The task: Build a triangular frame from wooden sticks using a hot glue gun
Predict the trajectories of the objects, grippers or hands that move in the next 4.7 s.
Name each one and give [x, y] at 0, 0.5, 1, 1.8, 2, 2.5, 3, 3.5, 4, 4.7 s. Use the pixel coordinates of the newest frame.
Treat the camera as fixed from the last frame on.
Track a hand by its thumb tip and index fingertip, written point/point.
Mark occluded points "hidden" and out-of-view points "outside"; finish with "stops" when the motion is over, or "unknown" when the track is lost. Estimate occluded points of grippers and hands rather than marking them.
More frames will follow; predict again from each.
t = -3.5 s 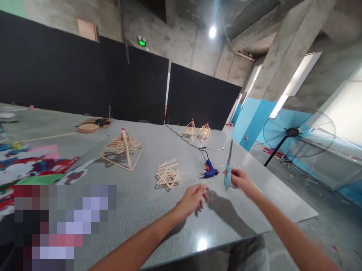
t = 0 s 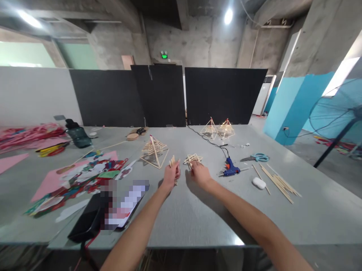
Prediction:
bunch of short wooden sticks: [173, 163] [191, 168] [189, 168] [187, 168] [185, 170] [186, 169] [184, 172] [183, 171] [185, 170] [182, 169]
left hand: [183, 164]/[182, 163] [197, 169]/[195, 167] unknown
right hand: [190, 173]/[190, 167] [195, 193]/[192, 191] [195, 195]/[192, 191] [226, 163]/[229, 159] [225, 159]/[227, 155] [191, 222]/[193, 220] [191, 215]/[192, 217] stops

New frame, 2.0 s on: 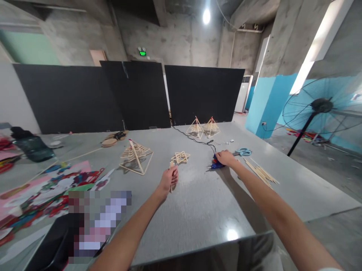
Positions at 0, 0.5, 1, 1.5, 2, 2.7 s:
left hand: [182, 171]/[181, 170] [175, 174]/[174, 169] [167, 181]/[165, 176] [166, 180]/[165, 176] [168, 179]/[166, 175] [177, 187]/[180, 190]
right hand: [212, 156]/[214, 152] [180, 225]/[183, 223] [180, 218]/[181, 220] stops

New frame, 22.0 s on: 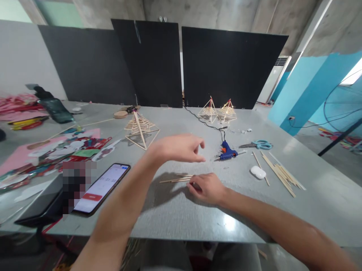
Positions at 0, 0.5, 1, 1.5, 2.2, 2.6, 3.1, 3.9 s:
short wooden stick: [173, 180] [173, 180] [173, 180] hidden hidden [167, 197] [172, 195] [174, 194]
short wooden stick: [183, 181] [183, 181] [188, 187] [188, 192] [188, 196] [186, 197] [183, 198] [178, 206]
left hand: [205, 161]/[202, 152] [183, 168]/[182, 169] [183, 177]/[178, 178] [180, 193]/[180, 191] [177, 198]/[177, 200] [173, 198]/[173, 201] [169, 192]/[173, 195] [176, 190]/[174, 191]
right hand: [188, 186]/[190, 187] [188, 181]/[187, 181] [187, 190]/[189, 187] [187, 196]/[189, 194] [188, 202]/[189, 199] [188, 201]/[189, 199] [189, 200]/[188, 201] [186, 212]/[188, 211]

